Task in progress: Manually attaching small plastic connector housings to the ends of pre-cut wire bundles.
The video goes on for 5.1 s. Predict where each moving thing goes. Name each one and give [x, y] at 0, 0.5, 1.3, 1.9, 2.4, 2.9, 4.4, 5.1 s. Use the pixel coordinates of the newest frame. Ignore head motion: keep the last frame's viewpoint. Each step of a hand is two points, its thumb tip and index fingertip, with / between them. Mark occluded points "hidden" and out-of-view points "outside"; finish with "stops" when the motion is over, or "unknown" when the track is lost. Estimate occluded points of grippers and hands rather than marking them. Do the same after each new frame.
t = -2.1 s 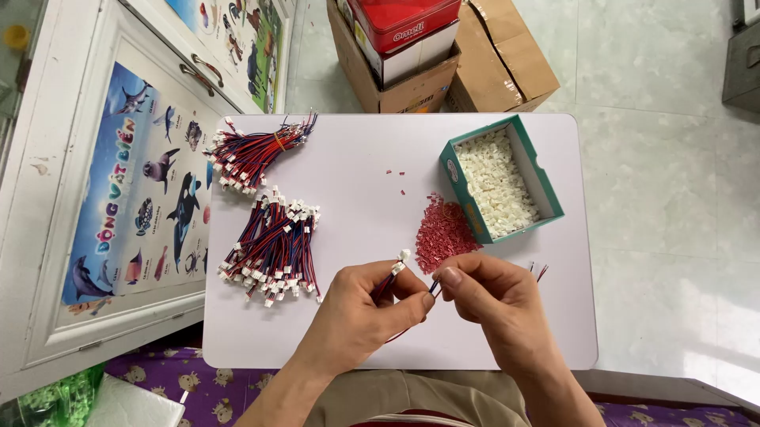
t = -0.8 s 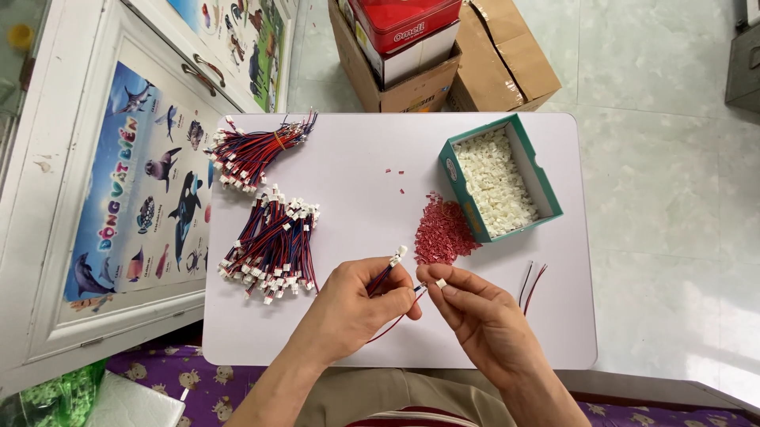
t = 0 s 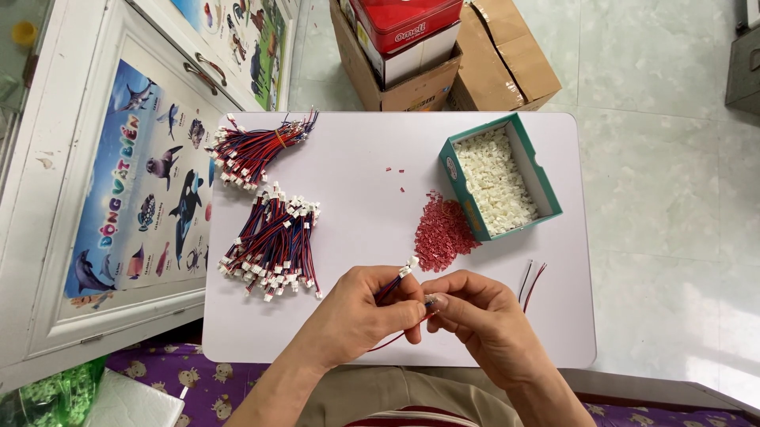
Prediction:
small bunch of wires with white connectors: [395, 281] [397, 278] [392, 286] [396, 271] [404, 278] [250, 205] hidden hidden
red, blue and black wire lead: [404, 330] [402, 328] [416, 294] [419, 294] [416, 294] hidden hidden hidden
small white connector housing: [433, 300] [435, 297] [428, 279] [431, 288] [425, 292] hidden hidden hidden
large loose pile of wires with white connectors: [272, 242] [272, 242] [272, 242] [272, 242] [272, 242] [272, 242] [347, 254] [331, 269]
left hand: [421, 306]/[417, 318] [417, 308]/[415, 316] [414, 286]/[413, 276] [413, 292]/[400, 293] [416, 291]/[404, 290] [257, 207]/[251, 217] [374, 269]/[376, 262] [399, 160]/[394, 158]
right hand: [441, 297]/[429, 293] [450, 295]/[434, 287] [446, 285]/[436, 273] [448, 290]/[435, 276] [436, 295]/[425, 286] [428, 289]/[413, 284] [436, 293]/[425, 278] [475, 269]/[467, 276]

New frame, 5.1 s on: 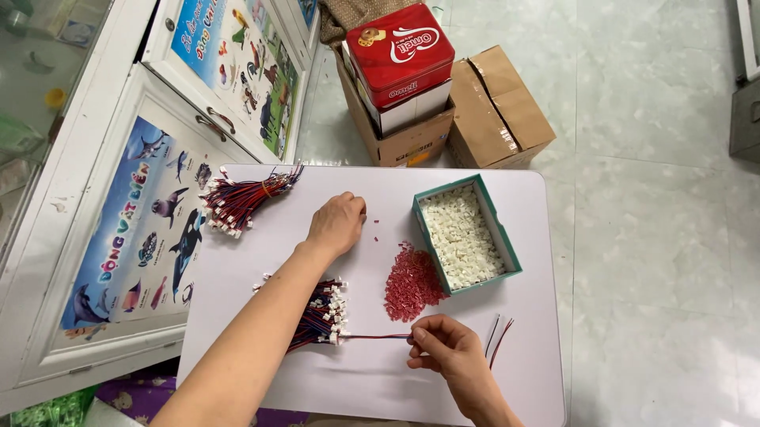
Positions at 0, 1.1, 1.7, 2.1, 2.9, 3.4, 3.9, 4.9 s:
wire lead with white connectors: [378, 337] [391, 391] [367, 337] [364, 335] [379, 341] [373, 346] hidden hidden
tiny red plastic clip: [363, 217] hidden [370, 329] hidden hidden hidden hidden hidden
left hand: [362, 217]/[359, 215] [379, 335]/[382, 319] [365, 346]/[362, 334] [364, 344]/[362, 331] [369, 347]/[369, 334] [370, 343]/[371, 340] [293, 295]/[299, 286] [367, 225]/[365, 219]
right hand: [417, 328]/[412, 333] [398, 320]/[391, 330] [395, 317]/[385, 322] [388, 323]/[385, 314] [394, 326]/[389, 337] [385, 332]/[381, 343] [385, 316]/[378, 313] [385, 316]/[380, 310]

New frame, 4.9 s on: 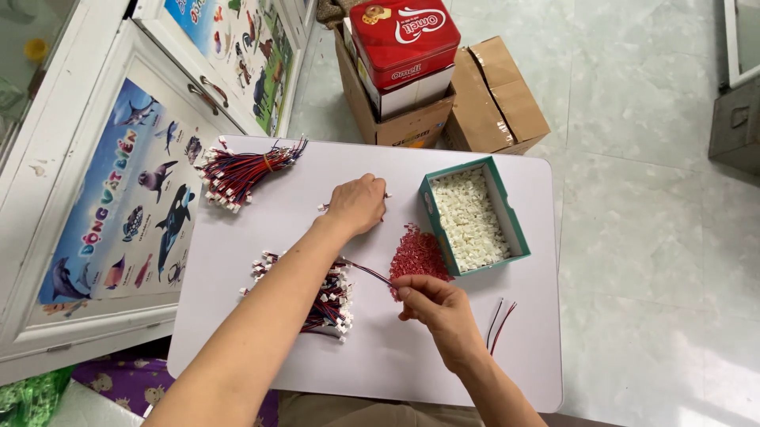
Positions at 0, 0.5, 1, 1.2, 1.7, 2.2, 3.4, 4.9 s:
wire lead with white connectors: [368, 272] [387, 284] [404, 297] [402, 299] [382, 303] hidden hidden hidden
wire lead with white connectors: hidden hidden hidden hidden hidden [305, 333] [399, 301] hidden
small bunch of wires with red-clipped white connectors: [354, 202] [373, 268] [374, 284] [377, 292] [365, 287] [327, 229] [393, 286] [358, 250]
left hand: [378, 201]/[375, 195] [399, 277]/[397, 270] [399, 301]/[404, 289] [398, 302]/[405, 290] [392, 309]/[392, 301] [337, 230]/[336, 240] [408, 299]/[409, 286] [371, 256]/[365, 266]
right hand: [402, 291]/[395, 285] [416, 269]/[407, 279] [418, 287]/[421, 262] [415, 292]/[405, 303] [402, 305]/[394, 307] [340, 355]/[352, 344] [428, 292]/[434, 270] [387, 323]/[379, 304]

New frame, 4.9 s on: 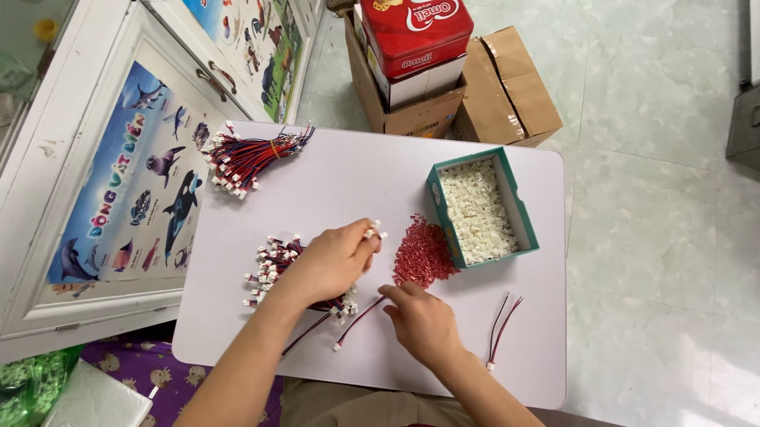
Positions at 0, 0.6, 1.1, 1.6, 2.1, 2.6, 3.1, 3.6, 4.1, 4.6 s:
wire lead with white connectors: [359, 319] [384, 315] [412, 279] [425, 289] [411, 282] hidden hidden hidden hidden hidden
wire lead with white connectors: hidden hidden hidden hidden hidden [334, 305] [377, 296] [369, 289] [413, 271] [417, 281]
small bunch of wires with red-clipped white connectors: [363, 236] [397, 212] [396, 265] [402, 283] [392, 263] [301, 228] [398, 236] [388, 242] [406, 250] [401, 269]
left hand: [376, 242]/[370, 252] [401, 217]/[403, 211] [407, 274]/[409, 263] [424, 293]/[428, 280] [418, 286]/[414, 283] [320, 222]/[329, 238] [397, 242]/[400, 233] [392, 250]/[388, 238] [416, 261]/[410, 255] [421, 278]/[423, 269]
right hand: [390, 311]/[383, 291] [403, 303]/[400, 302] [428, 273]/[430, 259] [441, 280]/[434, 293] [425, 283]/[418, 288] [342, 324]/[348, 303] [410, 306]/[406, 293] [422, 288]/[413, 281] [433, 268]/[422, 268] [439, 275]/[431, 279]

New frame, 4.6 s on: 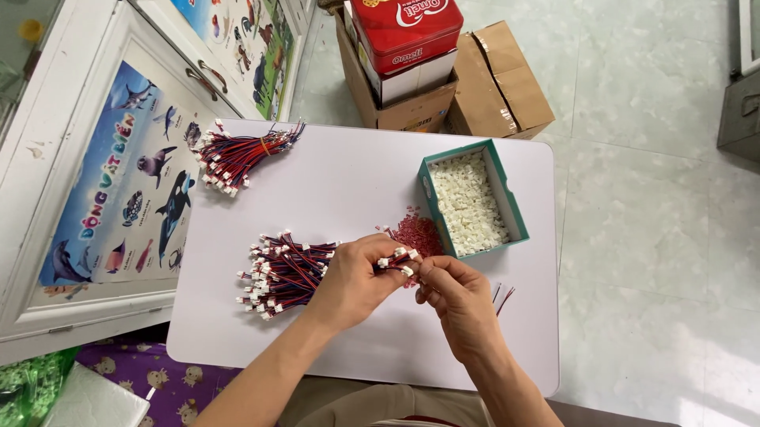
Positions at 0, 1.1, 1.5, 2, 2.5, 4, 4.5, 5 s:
wire lead with white connectors: hidden hidden hidden [329, 287] [339, 288] [400, 268] hidden hidden
small bunch of wires with red-clipped white connectors: [389, 260] [382, 281] [384, 258] [299, 222] [371, 226] [373, 248] [343, 223] [380, 241]
left hand: [410, 268]/[411, 259] [387, 286]/[420, 272] [410, 280]/[398, 270] [317, 224]/[322, 234] [370, 222]/[376, 219] [402, 267]/[408, 266] [359, 236]/[362, 234] [381, 247]/[383, 237]
right hand: [428, 266]/[420, 270] [423, 276]/[406, 282] [411, 275]/[402, 275] [341, 306]/[343, 300] [347, 294]/[347, 287] [415, 266]/[404, 273] [373, 282]/[377, 270] [385, 298]/[384, 292]

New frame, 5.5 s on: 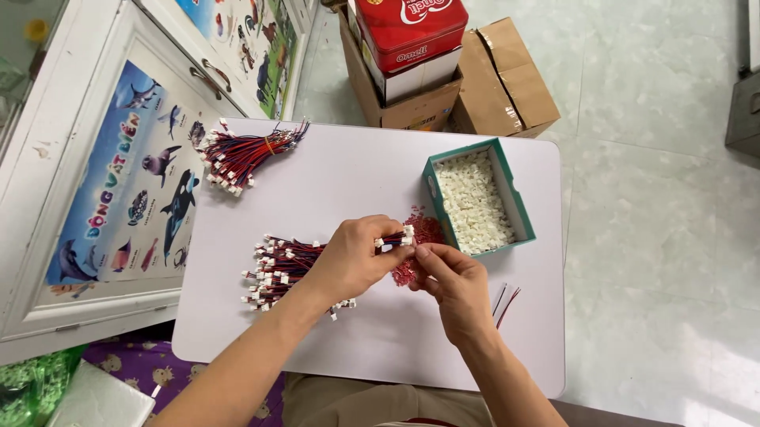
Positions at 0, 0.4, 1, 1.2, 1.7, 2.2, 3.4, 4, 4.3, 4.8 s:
wire lead with white connectors: hidden hidden hidden hidden [343, 272] [370, 296] [400, 247] [417, 260] [420, 269] [416, 271]
small bunch of wires with red-clipped white connectors: [389, 242] [389, 257] [384, 256] [381, 239] [348, 206] [401, 204] [388, 239] [391, 262] [392, 266] [385, 278]
left hand: [409, 251]/[401, 240] [406, 269]/[410, 254] [409, 269]/[416, 258] [405, 260]/[399, 256] [362, 210]/[358, 212] [400, 206]/[408, 199] [403, 243]/[400, 247] [414, 267]/[417, 252] [408, 278]/[417, 258] [409, 279]/[418, 267]
right hand: [426, 251]/[415, 249] [430, 259]/[429, 245] [426, 260]/[414, 267] [411, 255]/[402, 256] [367, 269]/[368, 265] [403, 294]/[400, 290] [414, 251]/[407, 249] [435, 257]/[419, 259] [434, 264]/[433, 244] [425, 265]/[412, 274]

